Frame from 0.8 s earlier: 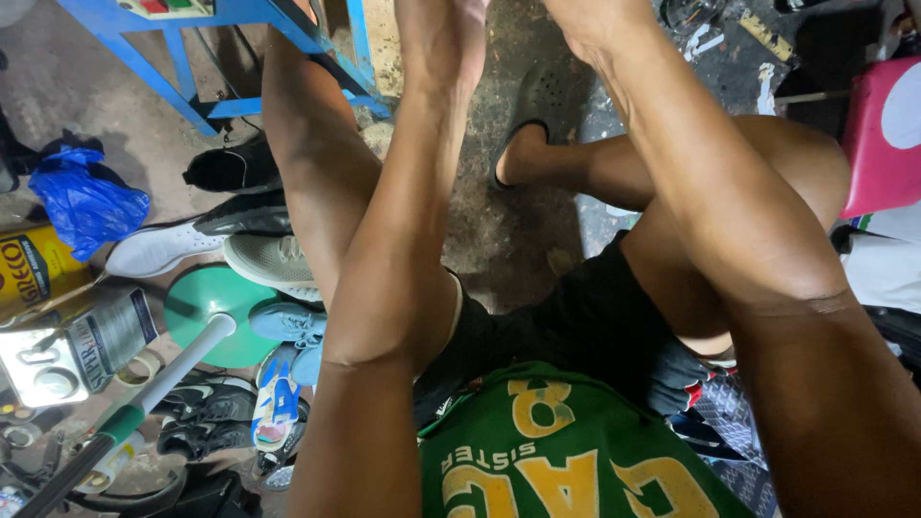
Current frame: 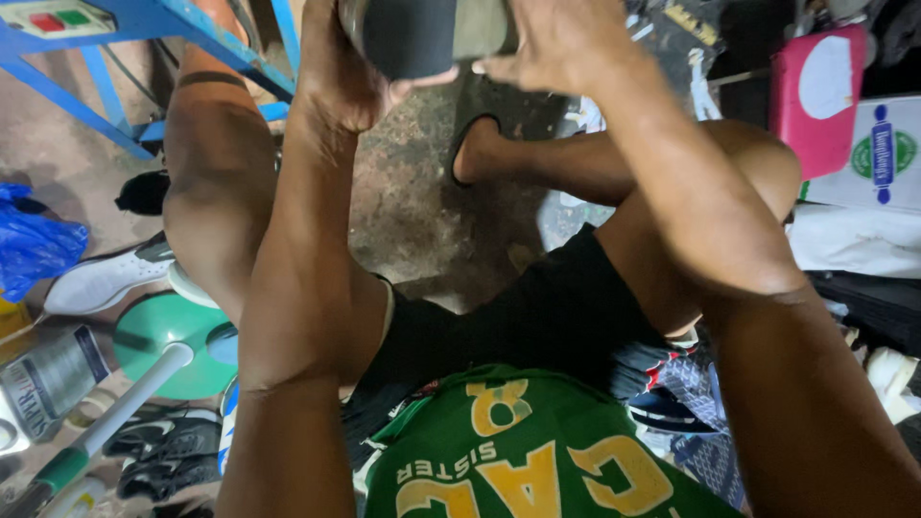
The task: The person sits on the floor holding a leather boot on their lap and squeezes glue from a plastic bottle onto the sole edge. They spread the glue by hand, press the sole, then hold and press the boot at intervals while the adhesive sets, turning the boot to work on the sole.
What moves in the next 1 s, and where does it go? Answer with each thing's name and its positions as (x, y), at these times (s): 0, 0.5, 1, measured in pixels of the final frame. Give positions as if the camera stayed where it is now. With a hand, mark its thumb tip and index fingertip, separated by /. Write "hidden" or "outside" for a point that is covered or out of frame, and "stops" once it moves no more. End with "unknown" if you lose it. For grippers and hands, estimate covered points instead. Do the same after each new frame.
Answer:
boot with grey and beige sole: (439, 32) (496, 74) (475, 100)
left hand: outside (389, 41)/outside (415, 66)/(383, 2)

